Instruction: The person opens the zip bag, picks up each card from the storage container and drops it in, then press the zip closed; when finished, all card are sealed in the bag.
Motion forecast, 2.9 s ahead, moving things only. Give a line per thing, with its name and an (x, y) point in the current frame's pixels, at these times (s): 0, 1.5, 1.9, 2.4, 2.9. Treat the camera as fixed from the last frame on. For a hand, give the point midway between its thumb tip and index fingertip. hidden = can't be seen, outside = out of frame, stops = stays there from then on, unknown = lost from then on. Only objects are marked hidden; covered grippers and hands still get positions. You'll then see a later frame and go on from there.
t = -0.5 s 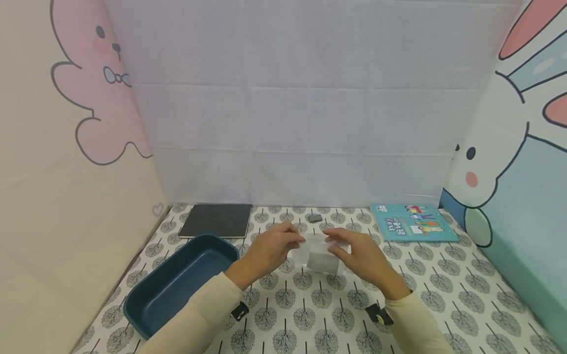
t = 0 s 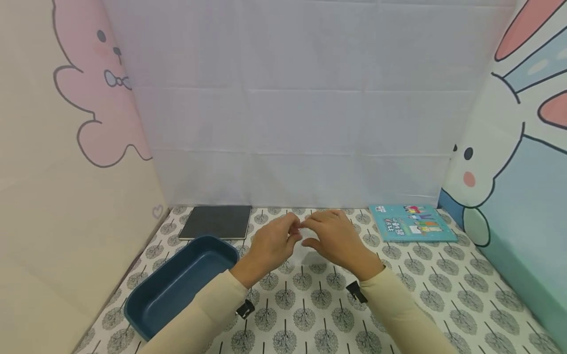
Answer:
clear zip bag with white cards: (304, 255) (308, 249) (313, 255) (321, 292) hidden
left hand: (298, 234) (293, 229) (295, 239) (295, 254) unknown
right hand: (301, 235) (317, 222) (330, 237) (328, 254) unknown

